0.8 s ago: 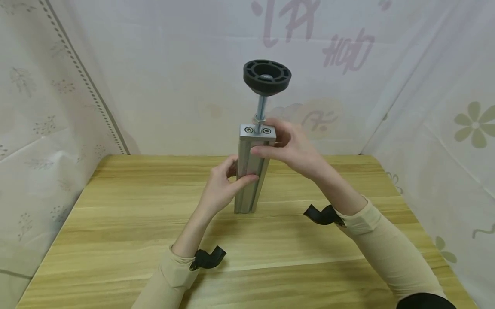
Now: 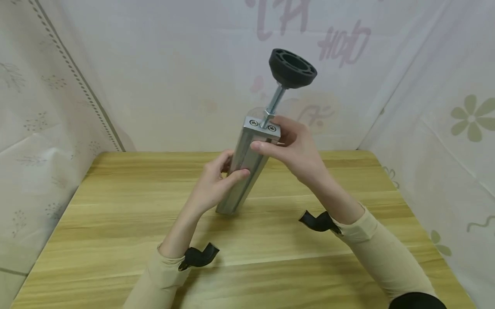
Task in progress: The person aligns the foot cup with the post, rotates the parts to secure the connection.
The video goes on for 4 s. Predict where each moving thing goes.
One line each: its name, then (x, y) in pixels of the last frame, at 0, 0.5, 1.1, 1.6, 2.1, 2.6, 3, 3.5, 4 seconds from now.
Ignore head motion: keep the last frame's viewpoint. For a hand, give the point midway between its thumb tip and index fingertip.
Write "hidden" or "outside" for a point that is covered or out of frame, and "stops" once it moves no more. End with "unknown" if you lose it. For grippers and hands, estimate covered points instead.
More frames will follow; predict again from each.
silver aluminum post: (246, 168) (244, 171) (241, 178) (235, 185) (233, 189) (233, 191) (234, 194) stops
black foot cup with threaded stem: (290, 74) (313, 87) (327, 121) (329, 144) (327, 155) (326, 164) (327, 169) (328, 174) (328, 175)
left hand: (240, 164) (238, 165) (240, 169) (241, 175) (243, 180) (245, 184) (246, 188) (249, 189) (253, 186)
right hand: (251, 138) (257, 144) (263, 156) (268, 168) (269, 175) (270, 180) (271, 184) (274, 188) (277, 186)

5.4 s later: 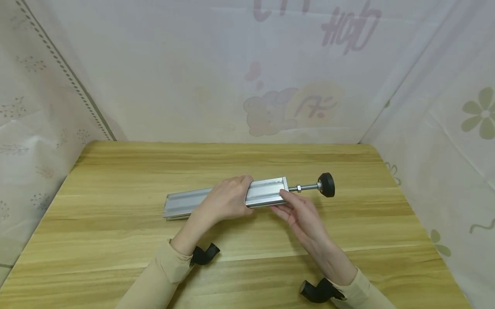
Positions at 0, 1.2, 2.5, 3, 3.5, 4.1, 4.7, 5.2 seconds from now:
black foot cup with threaded stem: (322, 185) (312, 199) (308, 202) stops
left hand: (246, 201) (242, 208) (237, 209) stops
right hand: (273, 193) (269, 199) (265, 204) (270, 214) (283, 212) (316, 185) (308, 201) (307, 200)

